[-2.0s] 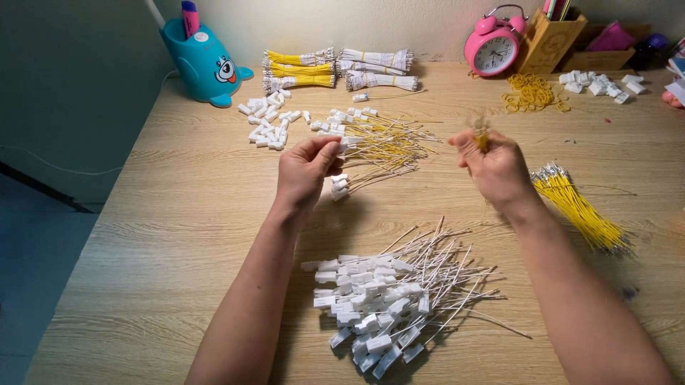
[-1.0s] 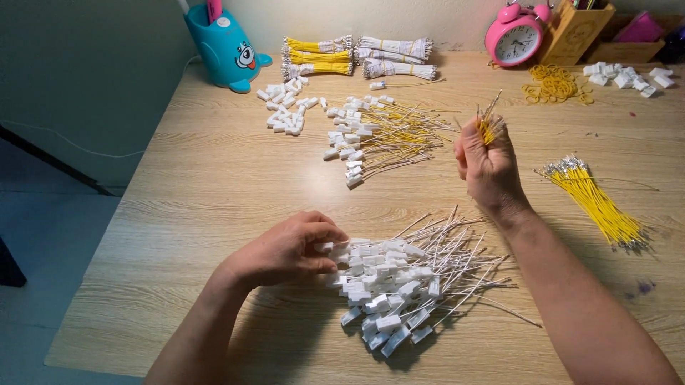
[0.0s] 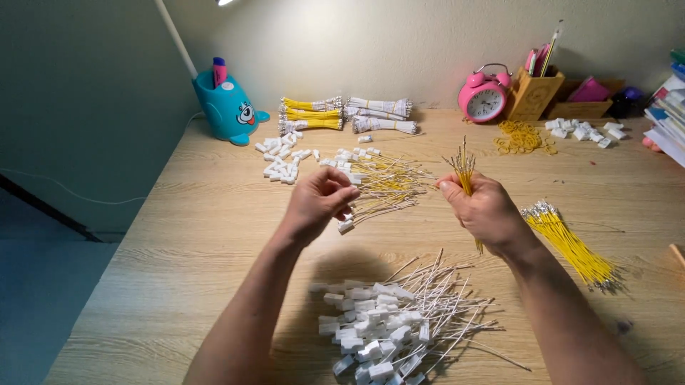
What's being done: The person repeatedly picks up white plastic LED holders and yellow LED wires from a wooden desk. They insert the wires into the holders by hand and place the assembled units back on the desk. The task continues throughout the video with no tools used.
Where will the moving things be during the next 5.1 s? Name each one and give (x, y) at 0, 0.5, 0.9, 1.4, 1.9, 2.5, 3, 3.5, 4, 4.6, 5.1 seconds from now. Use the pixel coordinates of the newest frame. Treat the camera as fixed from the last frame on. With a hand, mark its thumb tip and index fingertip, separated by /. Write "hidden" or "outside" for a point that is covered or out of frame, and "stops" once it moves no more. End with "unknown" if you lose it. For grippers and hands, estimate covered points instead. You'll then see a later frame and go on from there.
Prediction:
handful of yellow wires: (466, 180) (409, 191) (407, 194) (411, 198) stops
white LED holder with wire: (354, 191) (372, 202) (371, 203) (372, 202) (376, 206) (376, 205) (375, 205) (374, 204) (374, 206) (378, 207) (383, 207)
left hand: (358, 192)/(352, 184) (366, 198)/(374, 190) (365, 197)/(372, 188) (364, 196)/(372, 189) (369, 198)/(378, 192) (368, 197)/(376, 193) (367, 198)/(374, 192) (366, 199)/(374, 192) (366, 200)/(374, 192) (369, 201)/(378, 192) (376, 202)/(382, 195)
right hand: (442, 184)/(442, 189) (396, 200)/(401, 205) (392, 202)/(397, 208) (397, 207)/(411, 211) (397, 213)/(405, 210) (395, 211)/(403, 212) (394, 208)/(399, 212) (401, 209)/(415, 214) (401, 208)/(408, 217) (398, 210)/(404, 217) (394, 208)/(402, 216)

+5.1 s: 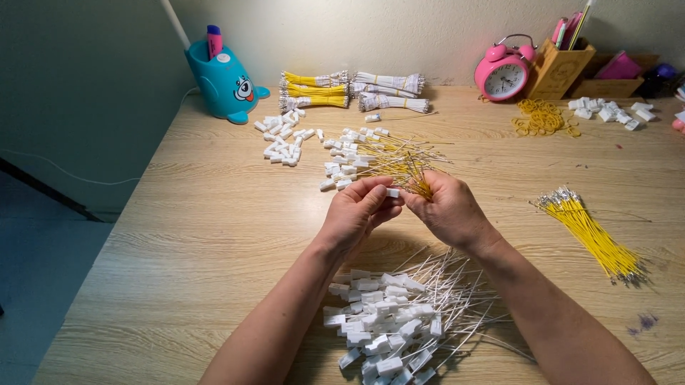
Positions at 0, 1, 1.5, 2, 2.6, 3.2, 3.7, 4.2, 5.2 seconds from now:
handful of yellow wires: (423, 187) (481, 155) (474, 155) (452, 167) (435, 181) (437, 178) (447, 174) (443, 178) (432, 185)
white LED holder with wire: hidden (318, 277) (322, 239) (362, 158) (380, 165) (385, 180) (395, 186) stops
left hand: (384, 187)/(390, 180) (335, 259)/(341, 240) (317, 247)/(325, 239) (364, 156)/(369, 148) (381, 162)/(386, 163) (387, 172)/(391, 177) (393, 190)/(399, 179) (388, 186)/(396, 180) (384, 182)/(392, 175)
right hand: (404, 194)/(412, 203) (464, 147)/(457, 153) (463, 147)/(450, 151) (434, 160)/(429, 179) (417, 180)/(419, 201) (405, 184)/(408, 187) (422, 172)/(430, 169) (420, 178)/(423, 172) (413, 190)/(418, 188)

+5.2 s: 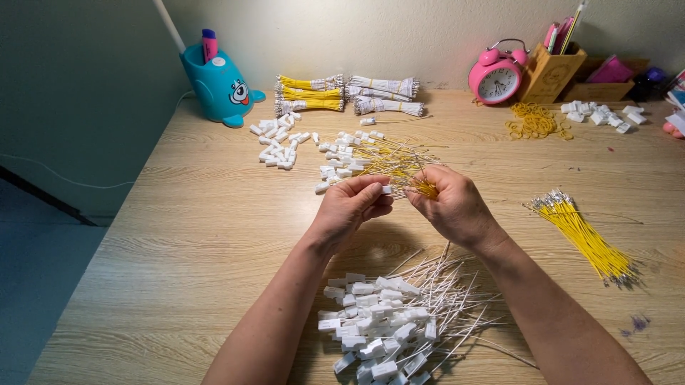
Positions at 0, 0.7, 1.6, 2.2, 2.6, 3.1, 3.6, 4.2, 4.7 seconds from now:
handful of yellow wires: (426, 188) (425, 186) (489, 158) (472, 163) (475, 160) (496, 151) (431, 184) stops
white LED holder with wire: hidden hidden (352, 279) (353, 277) (321, 226) (372, 178) (379, 190) (384, 194) (384, 194)
left hand: (379, 185)/(387, 178) (388, 186)/(390, 179) (343, 286)/(350, 275) (341, 293)/(343, 273) (331, 231)/(340, 225) (368, 177)/(370, 169) (373, 185)/(380, 179) (378, 190)/(386, 184) (378, 190)/(386, 184)
right hand: (407, 193)/(412, 191) (405, 186)/(410, 188) (474, 148)/(460, 152) (450, 153)/(440, 164) (446, 153)/(441, 159) (454, 144)/(453, 142) (416, 194)/(420, 199) stops

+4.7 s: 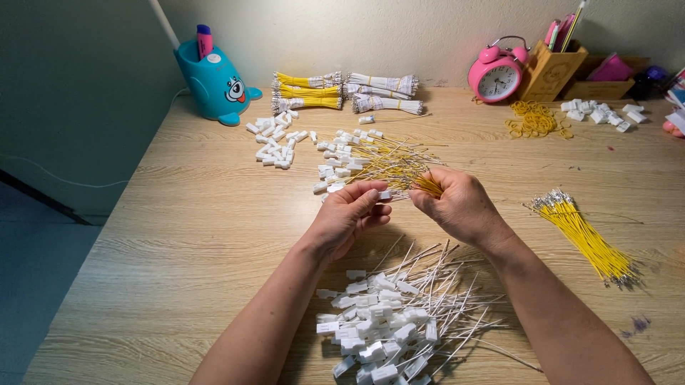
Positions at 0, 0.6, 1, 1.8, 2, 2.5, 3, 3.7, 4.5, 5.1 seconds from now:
handful of yellow wires: (429, 187) (426, 188) (420, 190) (494, 147) (494, 157) (485, 158) (473, 166) (430, 188) (423, 194) (422, 192)
white LED holder with wire: (383, 195) (388, 195) (391, 198) (342, 157) hidden hidden hidden hidden hidden hidden
white LED holder with wire: (356, 275) (356, 275) (356, 275) (356, 275) (356, 275) (359, 275) (355, 213) (374, 193) (383, 199) (385, 200)
left hand: (377, 190)/(385, 184) (380, 193)/(387, 184) (385, 196)/(390, 189) (335, 161)/(336, 154) (348, 198)/(346, 173) (355, 284)/(361, 278) (359, 215)/(370, 210) (369, 187)/(377, 182) (377, 191)/(386, 187) (379, 194)/(385, 188)
right hand: (417, 199)/(417, 198) (414, 200)/(413, 202) (406, 203)/(409, 205) (473, 138)/(457, 150) (474, 143)/(460, 151) (464, 147)/(457, 152) (432, 162)/(434, 162) (413, 201)/(417, 199) (407, 203)/(423, 208) (408, 203)/(413, 208)

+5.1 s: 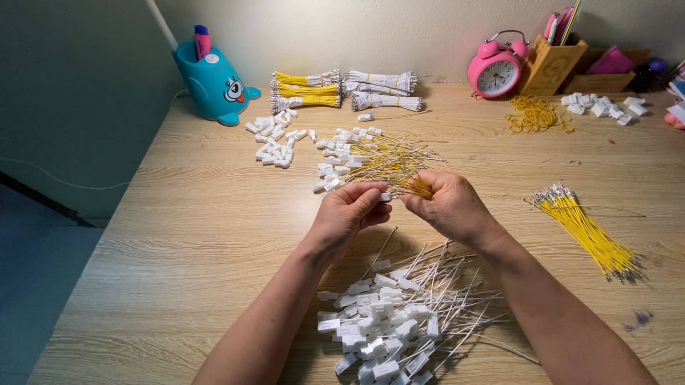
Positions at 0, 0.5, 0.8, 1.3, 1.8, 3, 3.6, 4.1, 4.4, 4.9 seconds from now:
handful of yellow wires: (421, 188) (422, 188) (420, 188) (419, 191) (416, 192) (479, 149) (458, 164) (426, 211) (433, 195) (491, 139)
white LED holder with wire: (381, 265) (381, 265) (381, 265) (381, 265) (381, 265) hidden (393, 219) (339, 164) (357, 168) (367, 185)
left hand: (378, 191)/(385, 185) (375, 187)/(382, 181) (371, 188)/(378, 180) (374, 189)/(380, 182) (380, 192)/(383, 187) (387, 268)/(384, 260) (400, 220)/(405, 213) (330, 161)/(333, 155) (350, 169)/(352, 160) (363, 179)/(363, 173)
right hand: (407, 200)/(412, 205) (406, 198)/(409, 199) (405, 198)/(410, 196) (407, 203)/(409, 200) (402, 204)/(399, 202) (454, 144)/(449, 161) (422, 173)/(419, 174) (414, 223)/(417, 239) (413, 206)/(411, 223) (459, 142)/(463, 145)

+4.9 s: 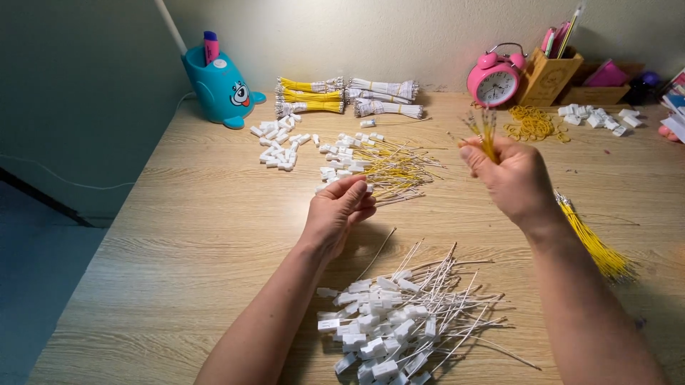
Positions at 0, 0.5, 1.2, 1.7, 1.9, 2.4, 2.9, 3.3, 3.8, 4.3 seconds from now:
handful of yellow wires: (488, 145) (426, 189) (426, 188) (421, 189) (419, 190) (417, 193) (430, 172) (515, 137) (479, 169) (476, 166)
white LED holder with wire: (367, 188) (381, 192) (381, 195) (384, 197) (386, 197) (388, 199) (378, 186) hidden hidden hidden
white LED holder with wire: hidden (328, 292) (328, 292) (328, 292) (328, 292) (328, 292) (328, 292) (328, 292) (327, 296) (340, 286)
left hand: (364, 182)/(363, 176) (373, 186)/(376, 183) (371, 188)/(381, 185) (374, 190)/(383, 187) (377, 190)/(384, 187) (381, 193)/(385, 189) (373, 177)/(374, 175) (342, 181)/(327, 156) (328, 308)/(328, 296) (352, 283)/(352, 277)
right hand: (457, 147)/(461, 151) (410, 201)/(419, 207) (411, 196)/(420, 201) (406, 200)/(413, 203) (405, 200)/(412, 202) (400, 202)/(407, 204) (415, 174)/(412, 188) (495, 132)/(479, 144) (461, 154)/(449, 158) (457, 154)/(443, 158)

